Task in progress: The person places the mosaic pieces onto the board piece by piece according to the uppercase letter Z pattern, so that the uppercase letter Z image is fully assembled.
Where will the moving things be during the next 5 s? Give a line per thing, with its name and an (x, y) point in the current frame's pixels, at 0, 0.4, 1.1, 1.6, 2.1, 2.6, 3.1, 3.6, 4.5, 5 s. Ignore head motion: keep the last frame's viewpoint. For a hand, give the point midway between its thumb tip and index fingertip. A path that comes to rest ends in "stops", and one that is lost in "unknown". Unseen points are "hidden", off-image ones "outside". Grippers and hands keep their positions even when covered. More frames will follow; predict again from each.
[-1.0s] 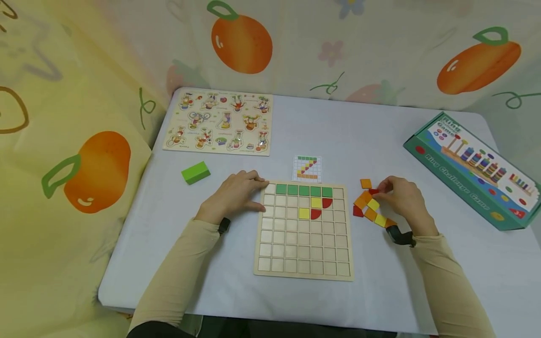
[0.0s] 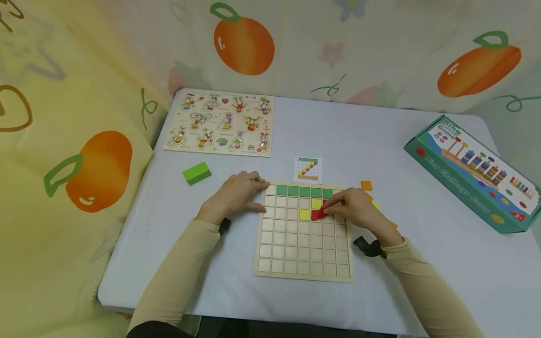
red quarter-circle tile: (321, 213) (307, 224) stops
yellow square tile: (376, 206) (376, 206) (376, 206) (376, 206) (374, 206) (372, 206) (371, 206) (338, 205) (292, 227) (292, 226)
right hand: (319, 210) (301, 221) (297, 225) (310, 215) (348, 206) (369, 207) (367, 205) (336, 204) (287, 225) (285, 224)

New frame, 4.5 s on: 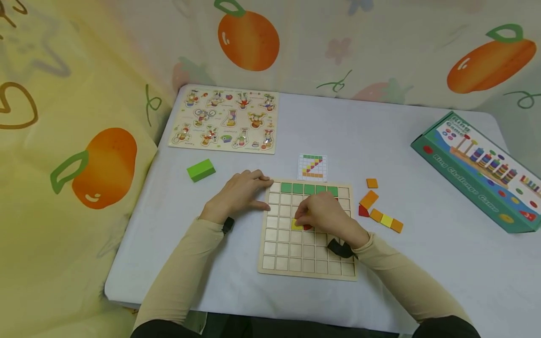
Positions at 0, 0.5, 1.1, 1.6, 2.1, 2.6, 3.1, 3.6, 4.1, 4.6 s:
red quarter-circle tile: (363, 211) (363, 211) hidden hidden (362, 210) (363, 213) (340, 212) (316, 223) (299, 235) (295, 236)
right hand: (291, 223) (290, 221) (321, 209) (353, 209) (354, 210) (355, 211) (337, 208) (314, 221) (299, 232) (294, 236)

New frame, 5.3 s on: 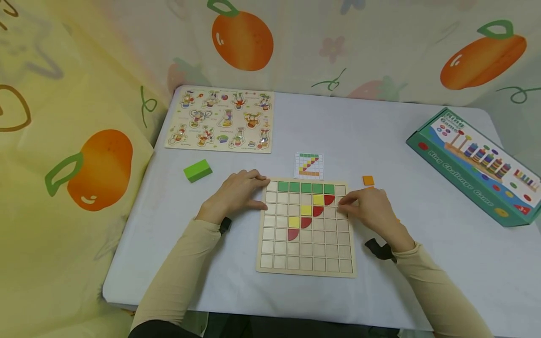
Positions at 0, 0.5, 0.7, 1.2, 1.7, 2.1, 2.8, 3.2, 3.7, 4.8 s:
yellow square tile: (383, 217) (383, 217) (383, 217) (383, 217) (373, 209) (335, 214) (286, 230) (281, 235) stops
right hand: (334, 207) (366, 204) (373, 205) (375, 219) (368, 208) (333, 212) (284, 228) (279, 232) (294, 213) (364, 180)

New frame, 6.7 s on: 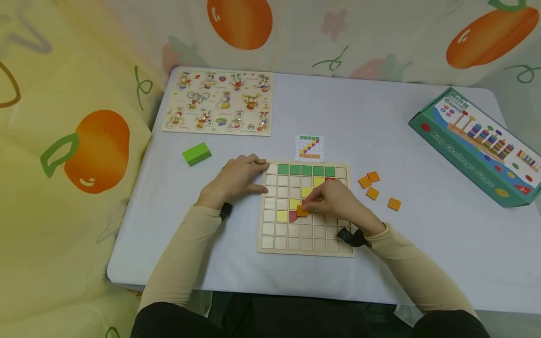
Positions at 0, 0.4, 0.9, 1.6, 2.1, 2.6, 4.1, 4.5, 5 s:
orange square tile: (302, 211) (286, 224) (281, 228) stops
orange square tile: (374, 177) (374, 177) (374, 177) (374, 177) (373, 177) (373, 177) (300, 219) (294, 229) (294, 230)
right hand: (299, 208) (284, 221) (279, 227) (300, 211) (354, 181) (368, 175) (299, 216) (293, 226) (296, 217)

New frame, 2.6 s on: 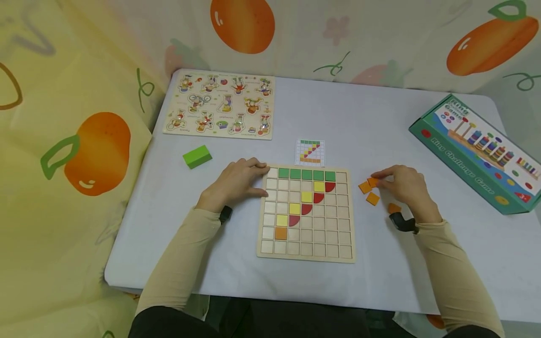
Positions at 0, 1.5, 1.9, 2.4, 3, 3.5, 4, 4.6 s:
orange square tile: (373, 182) (300, 223) (294, 234) stops
orange square tile: (365, 188) (365, 188) (365, 188) (365, 188) (364, 188) (364, 187) (351, 191) (313, 225)
right hand: (368, 180) (299, 221) (293, 231) (296, 221) (346, 187) (360, 187) (351, 191) (313, 223)

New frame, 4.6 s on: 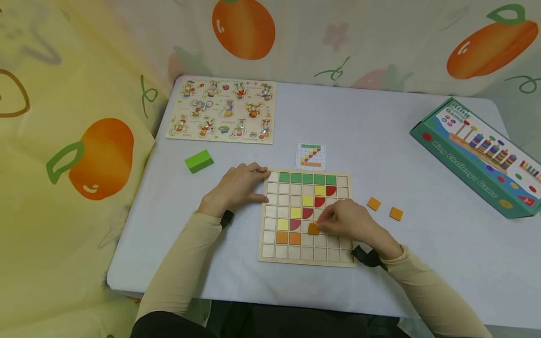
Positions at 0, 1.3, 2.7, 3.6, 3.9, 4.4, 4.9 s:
orange square tile: (314, 229) (307, 240) stops
orange square tile: (374, 204) (373, 205) (325, 225) (320, 241) stops
orange square tile: (396, 214) (396, 214) (396, 214) (396, 214) (396, 214) (396, 213) (376, 210)
right hand: (314, 227) (368, 197) (322, 224) (326, 222) (366, 203) (388, 213) (372, 207)

